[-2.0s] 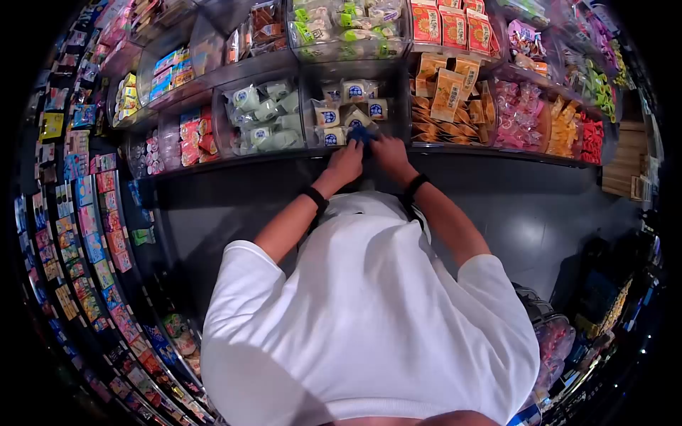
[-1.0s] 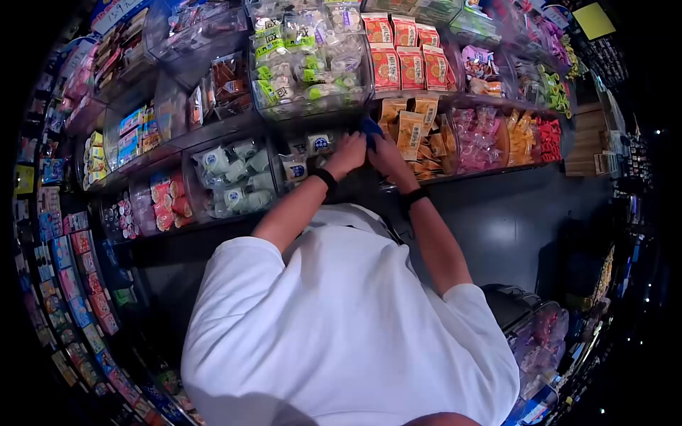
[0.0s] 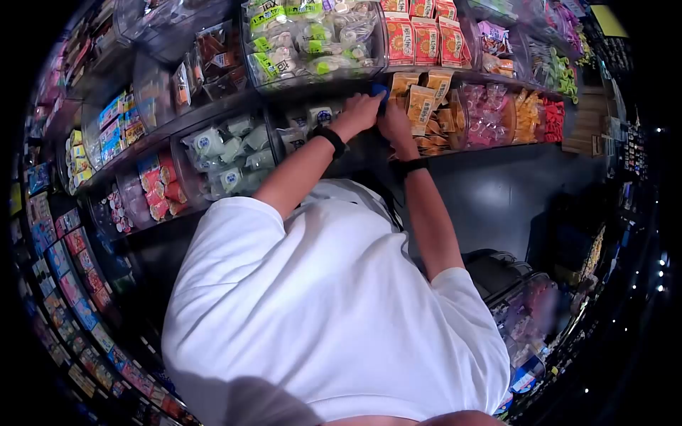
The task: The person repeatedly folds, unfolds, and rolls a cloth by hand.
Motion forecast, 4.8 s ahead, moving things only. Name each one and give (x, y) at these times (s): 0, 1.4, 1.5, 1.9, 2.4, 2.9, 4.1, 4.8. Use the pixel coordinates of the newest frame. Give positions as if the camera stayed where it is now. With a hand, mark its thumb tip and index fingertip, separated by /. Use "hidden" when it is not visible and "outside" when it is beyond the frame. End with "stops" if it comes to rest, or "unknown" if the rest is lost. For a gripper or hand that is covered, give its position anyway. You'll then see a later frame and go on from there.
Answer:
blue cloth: (379, 94) (384, 104) (386, 116) (387, 155) (389, 145) (284, 165) (261, 113) (241, 133)
left hand: (370, 114)/(383, 92) (376, 117)/(384, 96) (377, 134)/(388, 109) (377, 171)/(395, 148) (378, 155)/(390, 136) (288, 189)/(280, 169) (266, 133)/(252, 111) (237, 156)/(234, 142)
right hand: (378, 114)/(386, 109) (380, 117)/(384, 117) (382, 129)/(386, 128) (386, 169)/(391, 165) (382, 156)/(389, 153) (296, 179)/(296, 170) (267, 113)/(262, 103) (253, 137)/(243, 125)

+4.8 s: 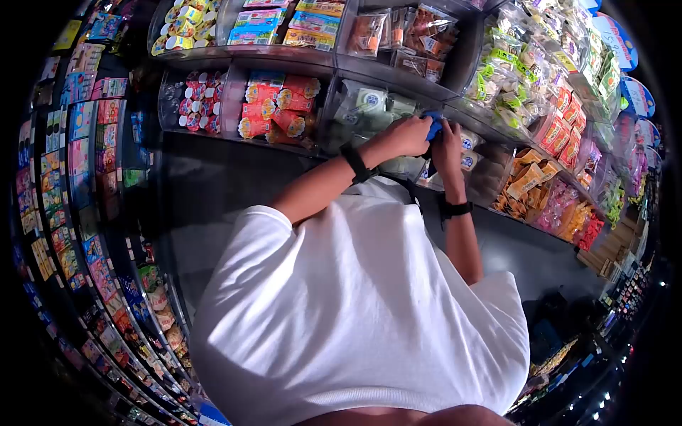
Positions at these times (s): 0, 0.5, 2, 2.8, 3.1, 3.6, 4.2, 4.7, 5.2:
blue cloth: (433, 125) (307, 96) (313, 99) (313, 142) (350, 174) (431, 204) (473, 210) (474, 208) (493, 189)
left hand: (422, 142)/(420, 126) (302, 118)/(300, 97) (311, 96)/(324, 84) (309, 150)/(317, 131) (333, 174)/(340, 161) (419, 221)/(420, 210) (463, 209)/(473, 205) (459, 212)/(465, 198) (479, 183)/(469, 177)
right hand: (438, 134)/(435, 119) (318, 92)/(310, 79) (319, 122)/(319, 111) (321, 171)/(319, 159) (368, 197)/(367, 179) (429, 212)/(441, 194) (467, 215)/(478, 204) (475, 214)/(482, 203) (503, 197)/(513, 186)

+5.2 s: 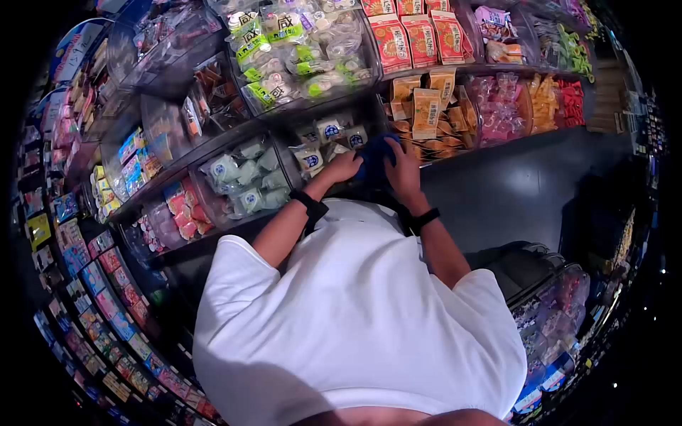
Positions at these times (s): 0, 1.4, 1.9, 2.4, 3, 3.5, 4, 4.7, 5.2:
blue cloth: (377, 155) (377, 108) (382, 121) (383, 118) (380, 112) (497, 68) (473, 10) (467, 16) (473, 26)
left hand: (362, 159)/(356, 157) (385, 112)/(372, 116) (388, 125)/(383, 131) (386, 120)/(378, 125) (384, 119)/(374, 121) (500, 89)/(485, 68) unknown
right hand: (385, 159)/(386, 140) (386, 118)/(385, 110) (388, 127)/(388, 119) (386, 129)/(387, 111) (392, 130)/(385, 110) (488, 80)/(493, 56) (478, 12)/outside (465, 16)/(474, 3) (470, 28)/(480, 12)

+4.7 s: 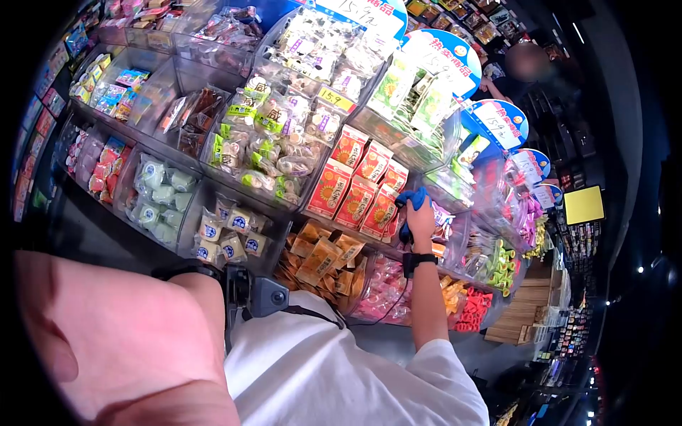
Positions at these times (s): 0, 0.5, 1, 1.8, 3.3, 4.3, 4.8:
blue cloth: (410, 202) (409, 213) (411, 202) (407, 218) (411, 203) (415, 196) (409, 222)
right hand: (408, 201)/(424, 195) (405, 214)/(424, 205) (410, 202)/(423, 193) (404, 220)/(402, 215) (405, 204)/(403, 198) (411, 197)/(419, 183) (408, 227)/(414, 210)

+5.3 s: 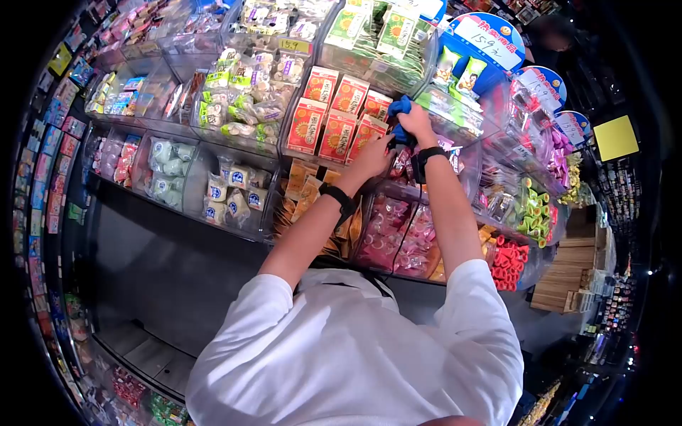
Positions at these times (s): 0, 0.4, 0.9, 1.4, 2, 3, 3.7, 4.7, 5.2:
blue cloth: (400, 113) (450, 103) (470, 116) (431, 89) (404, 111) (435, 143) (485, 146) (483, 169) (483, 172)
left hand: (394, 154)/(393, 134) (409, 150)/(404, 132) (416, 85)/(418, 74) (413, 85)/(413, 82) (402, 135)/(396, 97) (427, 162)/(433, 149) (482, 171)/(485, 150) (481, 199)/(484, 172) (478, 198)/(485, 179)
right hand: (401, 114)/(403, 102) (450, 113)/(457, 95) (473, 121)/(477, 110) (436, 99)/(442, 91) (400, 114)/(404, 111) (438, 154)/(439, 143) (486, 154)/(486, 152) (485, 176)/(485, 176) (484, 177)/(485, 178)

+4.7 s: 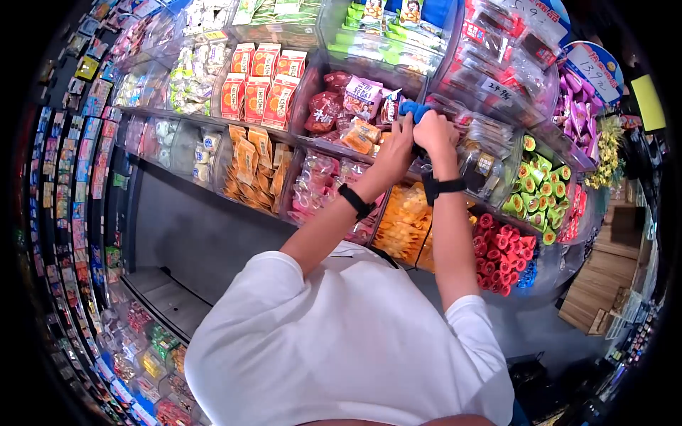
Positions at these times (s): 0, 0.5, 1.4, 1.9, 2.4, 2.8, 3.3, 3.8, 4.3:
blue cloth: (413, 111) (410, 115) (380, 223) (369, 235) (365, 212) (374, 191) (345, 223) (295, 235) (233, 212)
left hand: (413, 153)/(409, 114) (405, 151)/(406, 123) (365, 246)/(378, 228) (353, 258)/(364, 238) (348, 235)/(366, 207) (360, 223)/(374, 187) (334, 243)/(345, 205) (292, 243)/(287, 231) (228, 220)/(229, 213)
right hand: (417, 121)/(427, 122) (414, 123)/(424, 125) (379, 227)/(392, 214) (363, 244)/(378, 231) (364, 227)/(378, 213) (373, 202)/(384, 201) (336, 227)/(352, 227) (294, 246)/(304, 233) (233, 224)/(234, 208)

